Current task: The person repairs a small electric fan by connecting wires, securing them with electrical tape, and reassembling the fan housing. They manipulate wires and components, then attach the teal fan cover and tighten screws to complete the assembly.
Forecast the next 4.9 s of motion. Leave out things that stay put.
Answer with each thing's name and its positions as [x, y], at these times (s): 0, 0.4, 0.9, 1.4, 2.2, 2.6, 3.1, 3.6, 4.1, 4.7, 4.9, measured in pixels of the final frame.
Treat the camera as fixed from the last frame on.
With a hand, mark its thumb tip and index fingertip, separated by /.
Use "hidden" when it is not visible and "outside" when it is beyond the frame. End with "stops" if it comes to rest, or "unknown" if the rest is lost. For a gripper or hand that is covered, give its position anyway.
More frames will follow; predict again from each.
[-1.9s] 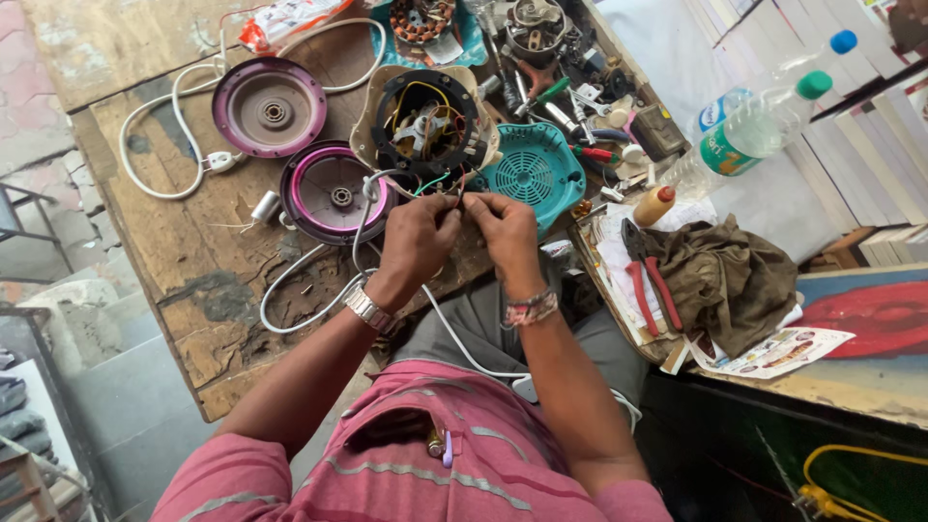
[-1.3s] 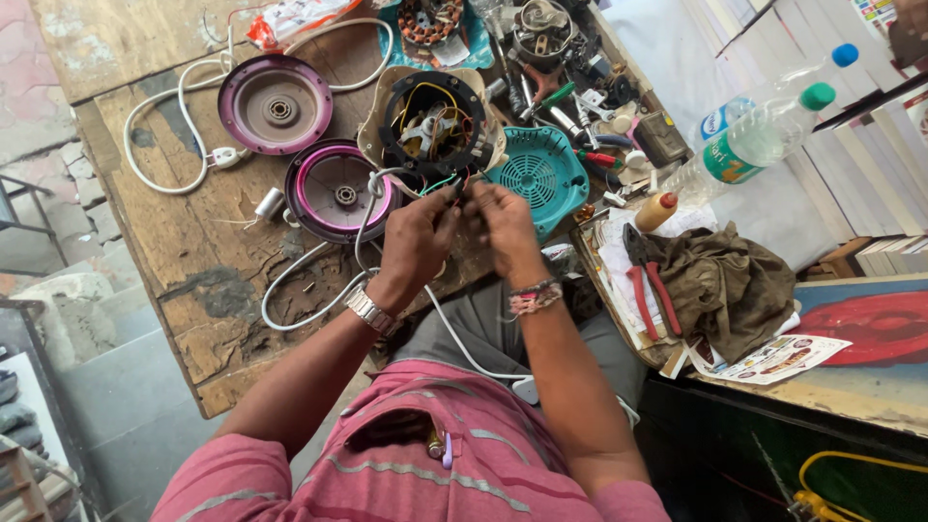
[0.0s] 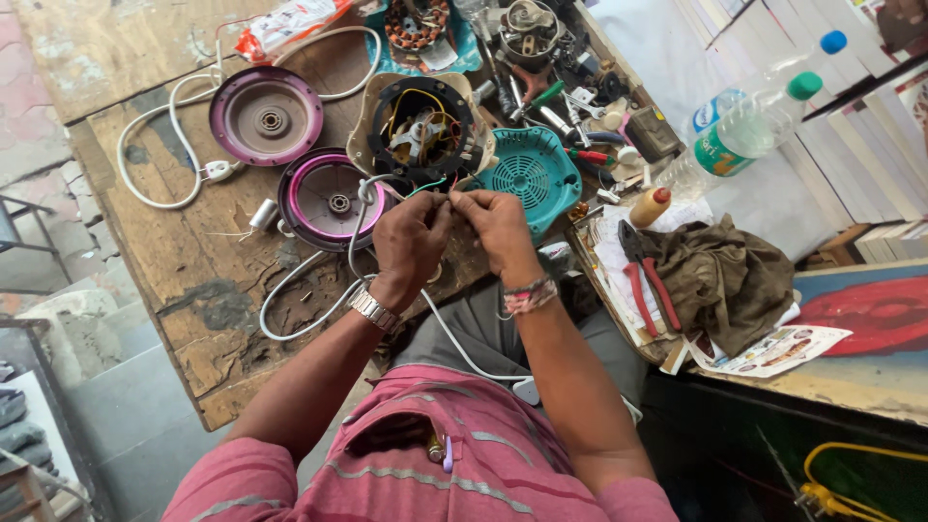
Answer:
right hand: [454, 196]/[450, 206] [460, 187]/[457, 194] [453, 183]/[459, 199] [463, 199]/[466, 199] [466, 182]/[461, 194] [457, 184]/[459, 196] [458, 193]/[456, 195] [476, 194]/[473, 189] [463, 189]/[459, 199] [452, 180]/[455, 201] [467, 192]/[469, 205]

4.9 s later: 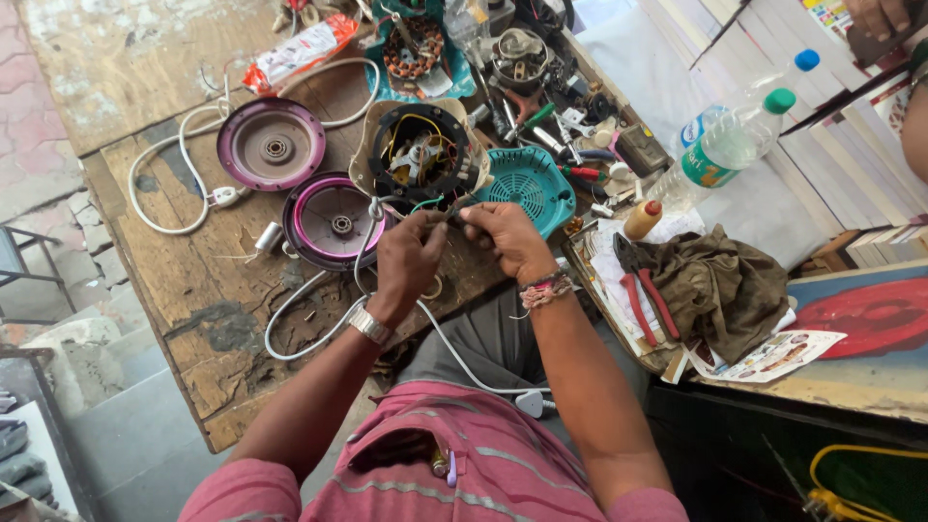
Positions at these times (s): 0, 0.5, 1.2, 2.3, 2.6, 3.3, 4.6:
red wire: [452, 210] [453, 210] [458, 207] [451, 209] [450, 208] [450, 210] [432, 239]
left hand: [442, 228]/[441, 219] [450, 228]/[452, 218] [446, 230]/[447, 213] [451, 228]/[449, 225] [445, 227]/[446, 220] [444, 226]/[449, 213] [425, 305]/[427, 294]
right hand: [465, 211]/[467, 224] [458, 215]/[454, 212] [482, 197]/[469, 218] [460, 211]/[454, 212] [462, 203]/[457, 219] [457, 210]/[454, 214] [497, 296]/[496, 290]

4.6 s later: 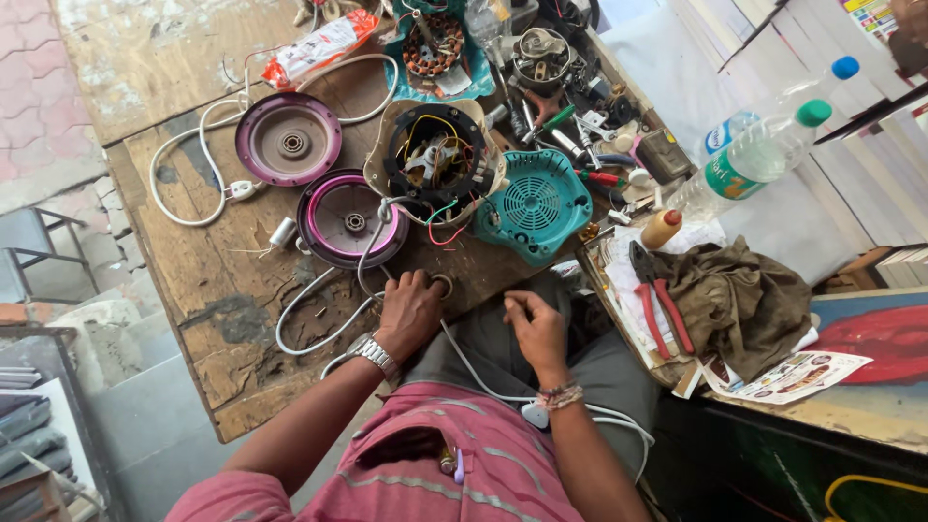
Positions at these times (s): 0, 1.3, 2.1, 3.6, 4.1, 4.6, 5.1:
electrical tape roll: [439, 286] [455, 275] [468, 292] hidden [410, 277] stops
strip of black tape: hidden [484, 301] [485, 295] [506, 320] [514, 313] [518, 313] [522, 312]
left hand: [435, 303]/[438, 293] [461, 287]/[452, 274] [478, 295]/[462, 289] [436, 289]/[444, 253] [495, 256]/[488, 219] [464, 246]/[459, 252] [482, 237]/[471, 240]
right hand: [508, 298]/[507, 292] [502, 303]/[498, 301] [502, 299]/[492, 291] [489, 339]/[497, 304] [503, 323]/[509, 295] [509, 321]/[515, 296] [510, 319]/[519, 297]

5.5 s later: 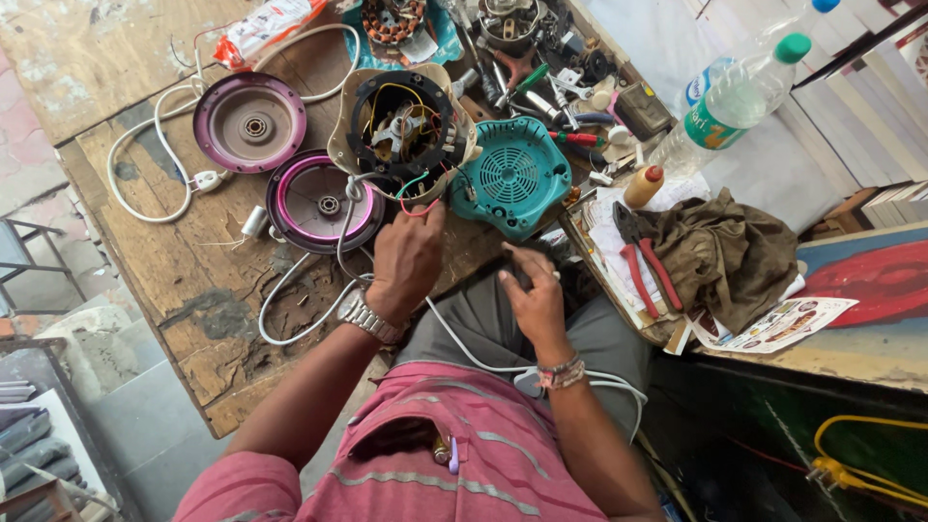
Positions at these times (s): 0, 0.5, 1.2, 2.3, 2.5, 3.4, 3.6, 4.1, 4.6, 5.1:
teal fan cover: [510, 174] [510, 174] [512, 176] [503, 194] stops
strip of black tape: [512, 265] [484, 213] [471, 218] [450, 220] hidden hidden hidden hidden hidden hidden
left hand: [430, 234]/[434, 211] [439, 228]/[439, 216] [450, 229]/[444, 227] [443, 229]/[435, 233] [441, 233]/[438, 236] [437, 229]/[437, 230] [435, 223]/[429, 221] [444, 228]/[440, 229] [434, 235]/[435, 226] [442, 233]/[447, 225]
right hand: [500, 275]/[506, 244] [475, 229]/[486, 193] [461, 232]/[472, 196] [452, 217]/[447, 227] [449, 215]/[450, 230] [451, 197]/[450, 217] [454, 208]/[455, 222] [446, 222]/[442, 219] [447, 209]/[443, 215] [466, 201]/[452, 229]

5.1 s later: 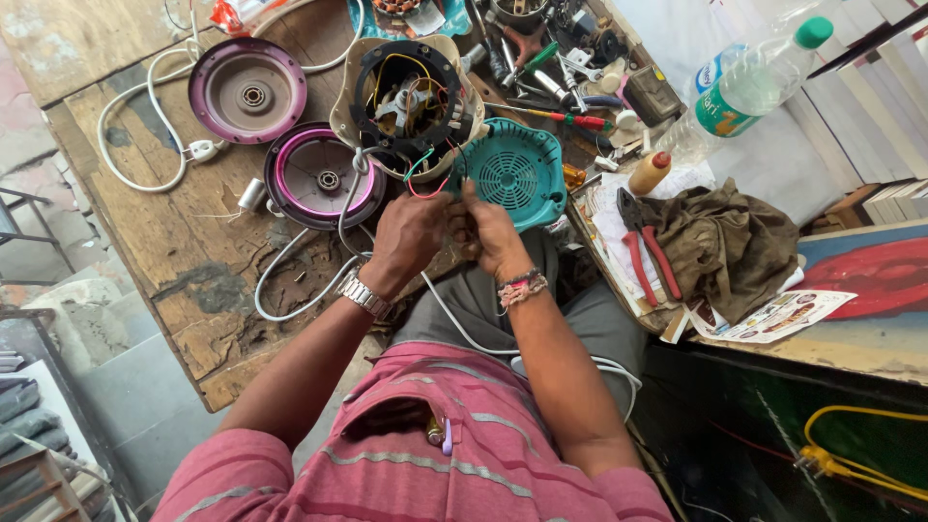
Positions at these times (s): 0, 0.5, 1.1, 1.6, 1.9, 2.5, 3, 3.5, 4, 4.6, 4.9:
electrical tape roll: hidden hidden hidden hidden hidden hidden hidden hidden hidden [426, 239] [447, 254]
left hand: [442, 214]/[448, 206] [437, 208]/[443, 199] [435, 218]/[439, 209] [428, 219]/[440, 198] [431, 211]/[438, 192] [429, 217]/[442, 210] [433, 207]/[431, 205] [431, 205]/[433, 196] [428, 255]/[430, 240] [433, 261]/[429, 243] [444, 276]/[453, 258]
right hand: [468, 183]/[452, 211] [444, 207]/[437, 206] [452, 194]/[445, 199] [462, 185]/[444, 198] [449, 196]/[442, 196] [452, 197]/[449, 205] [450, 186]/[443, 190] [454, 187]/[440, 189] [447, 178]/[446, 186] [468, 255]/[468, 233] [459, 263]/[457, 233]

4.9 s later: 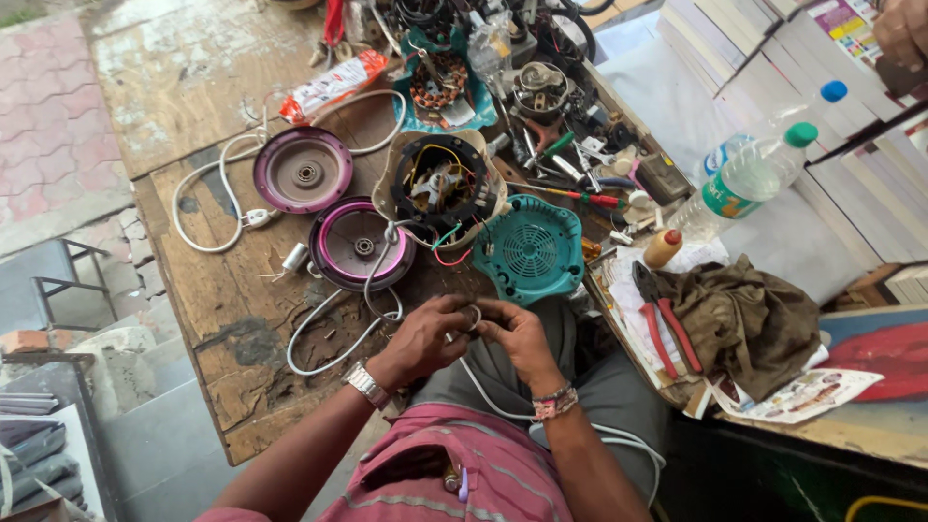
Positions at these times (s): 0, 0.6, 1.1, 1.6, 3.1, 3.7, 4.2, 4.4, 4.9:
electrical tape roll: [468, 318] [476, 324] [471, 325] [441, 316] hidden hidden hidden hidden hidden
strip of black tape: hidden hidden hidden [469, 321] [473, 326] [498, 302] [519, 282] [514, 273] [490, 262]
left hand: [465, 339]/[474, 322] [468, 347]/[478, 332] [458, 348]/[473, 332] [450, 329]/[442, 319] [463, 332]/[462, 328] [445, 313]/[443, 299] [463, 320]/[465, 288] [483, 299]/[466, 268] [475, 291]/[460, 264]
right hand: [480, 326]/[478, 298] [496, 313]/[485, 309] [491, 318]/[487, 321] [491, 320]/[489, 317] [472, 341]/[470, 324] [492, 363]/[482, 345] [499, 309]/[515, 262] [503, 301]/[514, 253] [481, 288]/[491, 240]

